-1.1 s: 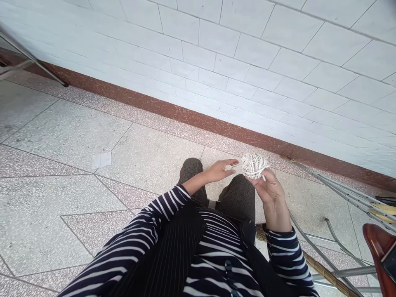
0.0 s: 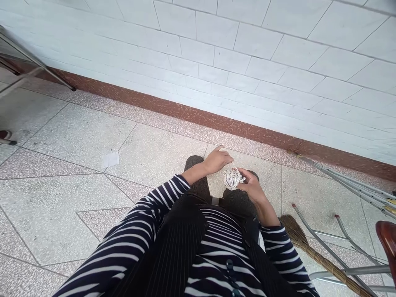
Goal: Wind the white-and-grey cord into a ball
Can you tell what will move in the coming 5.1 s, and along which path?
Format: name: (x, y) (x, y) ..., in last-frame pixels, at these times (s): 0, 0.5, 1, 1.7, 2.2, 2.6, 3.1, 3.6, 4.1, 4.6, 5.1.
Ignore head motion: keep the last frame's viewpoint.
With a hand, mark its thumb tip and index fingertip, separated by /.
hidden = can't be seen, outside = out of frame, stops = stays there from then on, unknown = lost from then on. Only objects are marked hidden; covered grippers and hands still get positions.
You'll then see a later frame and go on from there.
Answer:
white-and-grey cord ball with loose strand: (233, 178) (258, 160) (286, 143) (298, 123) (246, 179) (248, 181) (252, 163) (253, 168) (275, 171) (272, 171) (295, 169)
left hand: (231, 162)/(231, 166) (230, 162)/(229, 166) (228, 161)/(228, 165) (226, 173)/(226, 178) (227, 152)/(227, 159) (232, 158)/(230, 163) (234, 176)/(232, 181) (229, 183)/(231, 180) (223, 167)/(223, 168) (218, 154)/(217, 154) (188, 132)/(187, 133)
right hand: (233, 183)/(232, 170) (254, 168)/(264, 153) (277, 151)/(297, 138) (289, 132)/(310, 119) (250, 183)/(247, 172) (248, 189)/(253, 163) (247, 168)/(255, 157) (247, 175)/(258, 162) (269, 173)/(284, 166) (269, 174)/(281, 166) (291, 171)/(306, 171)

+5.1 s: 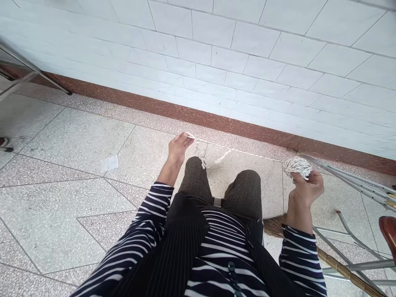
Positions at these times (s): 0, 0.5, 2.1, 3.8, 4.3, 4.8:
white-and-grey cord ball with loose strand: (298, 167) (330, 161) (344, 124) (237, 175) (252, 183) (280, 153)
left hand: (188, 133)/(187, 135) (183, 126)/(184, 124) (223, 154)/(223, 151) unknown
right hand: (293, 170)/(308, 169) (320, 163)/(346, 160) unknown

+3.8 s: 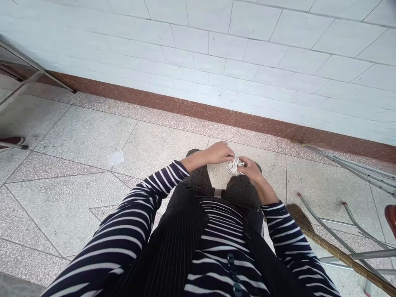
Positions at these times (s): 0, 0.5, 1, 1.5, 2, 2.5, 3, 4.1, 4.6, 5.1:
white-and-grey cord ball with loose strand: (235, 166) (250, 173) (277, 141) (298, 132) outside (265, 121) (282, 113) outside outside (324, 139)
right hand: (236, 168)/(236, 160) (252, 178)/(249, 164) (280, 149)/(284, 137) (301, 139)/(310, 124) (393, 130)/outside (263, 125)/(271, 114) (278, 117)/(291, 109) unknown

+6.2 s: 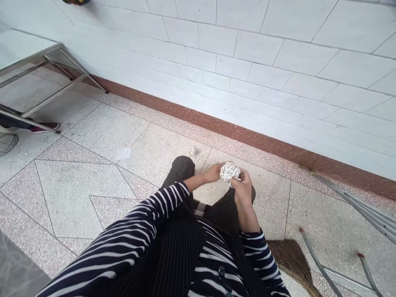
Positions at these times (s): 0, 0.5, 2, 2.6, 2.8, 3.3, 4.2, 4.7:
white-and-grey cord ball with loose strand: (230, 172) (220, 190) (230, 181) (261, 177) (276, 180) (222, 175) (220, 171) (210, 190)
right hand: (230, 177)/(237, 170) (220, 195)/(225, 184) (225, 183)/(231, 178) (251, 183)/(256, 175) (264, 189)/(276, 178) (213, 180)/(222, 169) (219, 176)/(227, 166) (211, 193)/(211, 181)

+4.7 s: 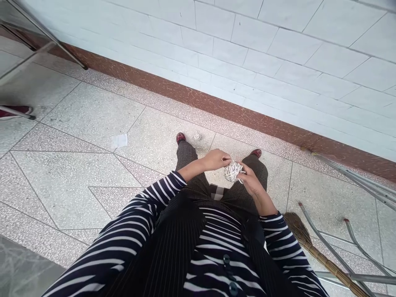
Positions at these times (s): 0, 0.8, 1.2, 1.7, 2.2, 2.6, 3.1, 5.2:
white-and-grey cord ball with loose strand: (233, 172) (236, 180) (254, 178) (254, 178) (264, 175) (255, 180) (256, 183) (385, 186)
left hand: (230, 161)/(225, 167) (227, 157)/(228, 159) (223, 160)/(225, 162) (241, 165)/(244, 160) (237, 163)/(230, 174) (236, 162)/(235, 163) (237, 171)/(240, 174) (185, 131)/(187, 133)
right hand: (235, 175)/(232, 163) (235, 185)/(235, 170) (260, 186)/(257, 165) (259, 184)/(257, 164) (272, 181)/(269, 163) (262, 186)/(256, 167) (264, 183)/(256, 167) outside

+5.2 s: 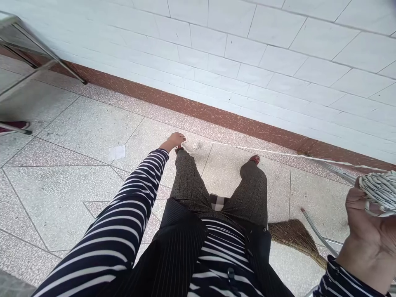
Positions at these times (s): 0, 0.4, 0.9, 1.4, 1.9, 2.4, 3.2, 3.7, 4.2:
white-and-grey cord ball with loose strand: (379, 190) (262, 167) (257, 168) (278, 167) (252, 171) (259, 165) (261, 157) (247, 159) (262, 161)
left hand: (184, 141)/(185, 143) (218, 140)/(222, 139) (223, 170)/(226, 173) (212, 164)/(215, 167) (239, 170)/(243, 163) (231, 172)/(231, 179) (231, 180)/(228, 188) (241, 167)/(242, 160) (230, 183)/(228, 189)
right hand: outside (267, 170)/(266, 158) (263, 166)/(263, 163) (284, 174)/(283, 155) (255, 176)/(255, 160) (264, 169)/(266, 158) (258, 158)/(269, 150) (247, 167)/(255, 151) (266, 161)/(273, 156)

